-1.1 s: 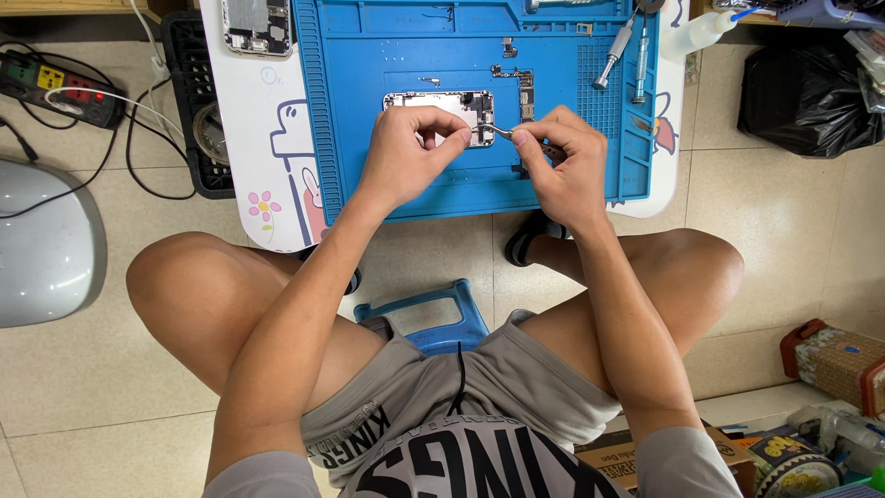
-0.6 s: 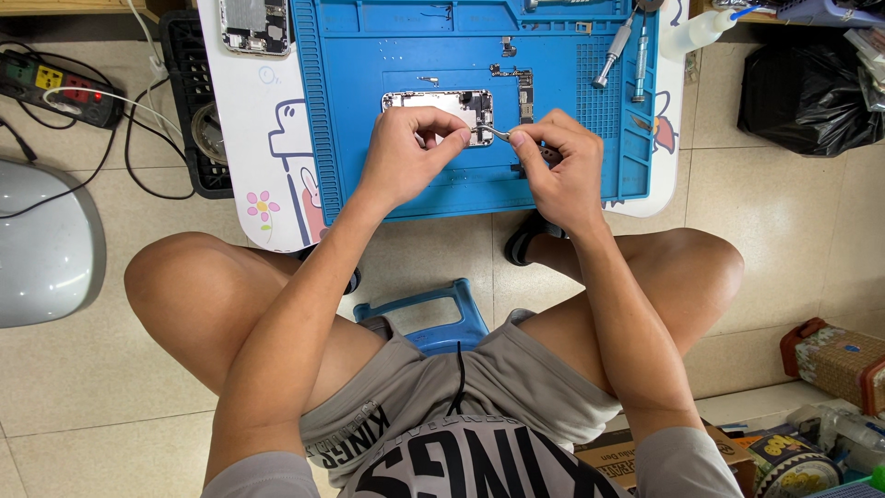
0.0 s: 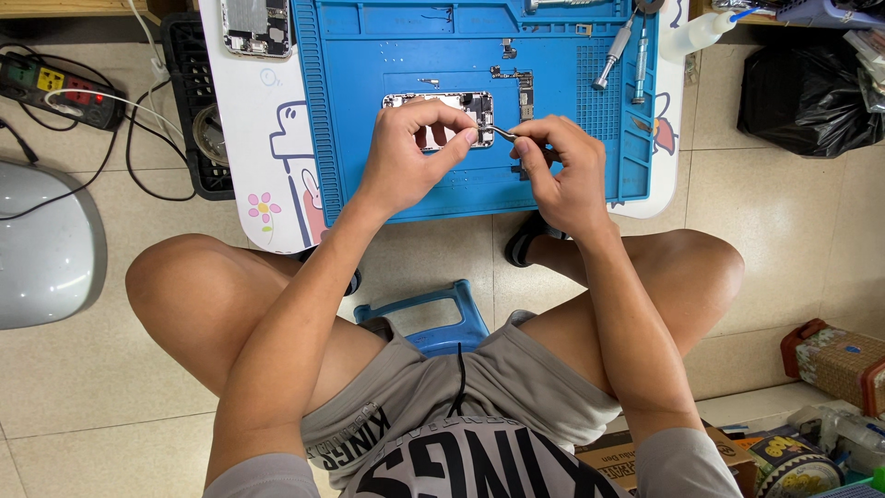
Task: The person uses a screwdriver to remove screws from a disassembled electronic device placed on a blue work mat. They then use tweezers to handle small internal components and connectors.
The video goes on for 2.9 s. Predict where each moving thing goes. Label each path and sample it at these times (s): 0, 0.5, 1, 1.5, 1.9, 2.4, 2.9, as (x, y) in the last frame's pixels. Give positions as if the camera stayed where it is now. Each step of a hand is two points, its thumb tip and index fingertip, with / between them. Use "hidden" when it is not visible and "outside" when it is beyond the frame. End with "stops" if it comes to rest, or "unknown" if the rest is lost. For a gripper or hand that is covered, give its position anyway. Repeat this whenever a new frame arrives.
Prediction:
curved metal tweezers: (514, 137) (518, 134) (519, 135) (505, 162) (496, 167) stops
tiny dark phone component: (480, 129) (482, 127) (483, 128) (470, 156) (461, 167) stops
left hand: (473, 131)/(477, 133) (475, 129)/(478, 133) (475, 132)/(478, 134) (447, 111)/(442, 118) (444, 147)/(448, 152) (449, 161)/(455, 151) (450, 162)/(456, 149)
right hand: (520, 136)/(506, 135) (526, 131)/(514, 129) (526, 131)/(516, 129) (509, 156)/(501, 167) stops

